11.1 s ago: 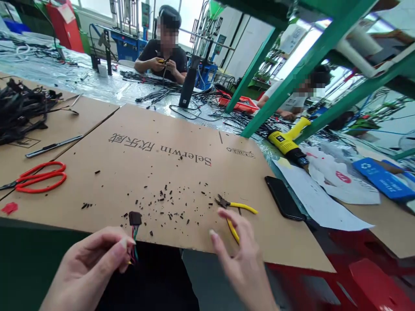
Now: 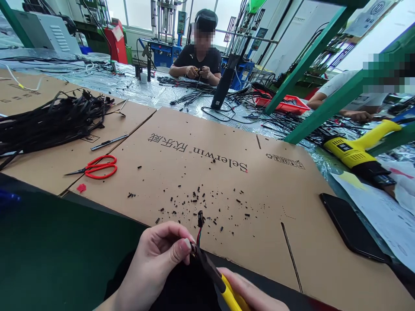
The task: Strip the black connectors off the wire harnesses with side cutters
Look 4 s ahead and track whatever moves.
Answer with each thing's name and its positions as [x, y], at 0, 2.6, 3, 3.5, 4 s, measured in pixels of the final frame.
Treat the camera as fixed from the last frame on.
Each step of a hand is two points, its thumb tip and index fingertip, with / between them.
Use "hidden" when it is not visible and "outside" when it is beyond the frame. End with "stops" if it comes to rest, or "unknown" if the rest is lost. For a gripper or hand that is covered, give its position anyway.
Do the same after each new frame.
black wire harness with connector: [198, 237] [192, 233] [202, 240] [219, 255] [222, 266]
left hand: [194, 240]/[193, 244] [191, 233]/[184, 244] [198, 252]/[191, 256] [194, 237]/[183, 266] [220, 265]/[205, 271]

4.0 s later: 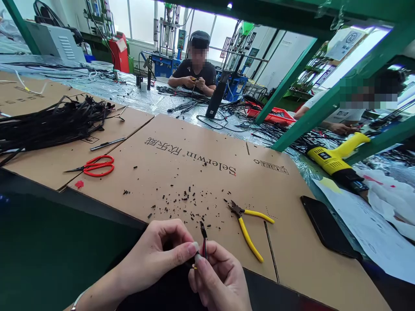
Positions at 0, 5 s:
black wire harness with connector: [204, 247] [194, 234]
left hand: [201, 243]/[190, 252] [192, 248]/[196, 252]

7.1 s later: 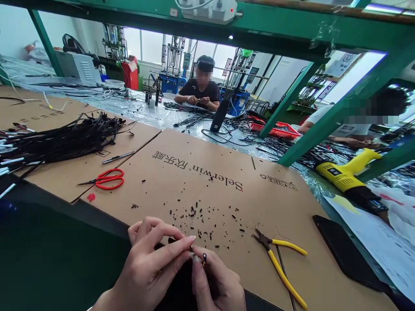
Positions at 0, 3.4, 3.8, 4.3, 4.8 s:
yellow-handled side cutters: [271, 247] [295, 270] [305, 253] stops
black wire harness with connector: [198, 257] [173, 176] stops
pile of small black plastic scraps: [196, 221] [247, 238] [252, 247] [258, 256] [251, 257]
left hand: [181, 244]/[195, 239] [235, 259]/[241, 226] [269, 270]/[261, 229] [273, 252]/[266, 243] [259, 240]/[248, 229]
right hand: [193, 258]/[184, 246] [261, 273]/[255, 213] [304, 263]/[304, 245] [247, 309]/[215, 302] [246, 310]/[225, 295]

